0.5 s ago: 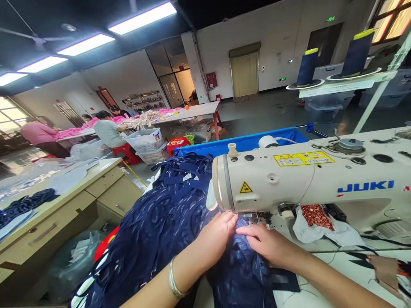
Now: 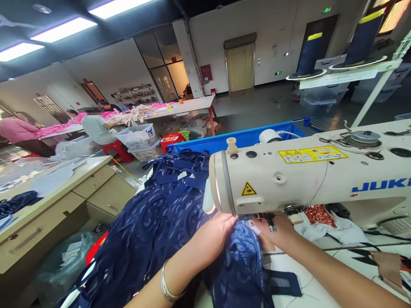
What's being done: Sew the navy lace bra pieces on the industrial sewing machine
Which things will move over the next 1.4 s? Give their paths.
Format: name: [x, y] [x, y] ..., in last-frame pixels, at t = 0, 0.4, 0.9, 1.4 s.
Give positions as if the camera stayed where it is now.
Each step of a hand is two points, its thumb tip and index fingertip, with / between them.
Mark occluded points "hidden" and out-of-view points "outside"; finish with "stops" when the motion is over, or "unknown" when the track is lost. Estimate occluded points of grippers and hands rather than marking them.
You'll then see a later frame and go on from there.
left hand: [228, 229]/[243, 221] [231, 229]/[241, 228] [233, 227]/[245, 228] [234, 226]/[239, 230]

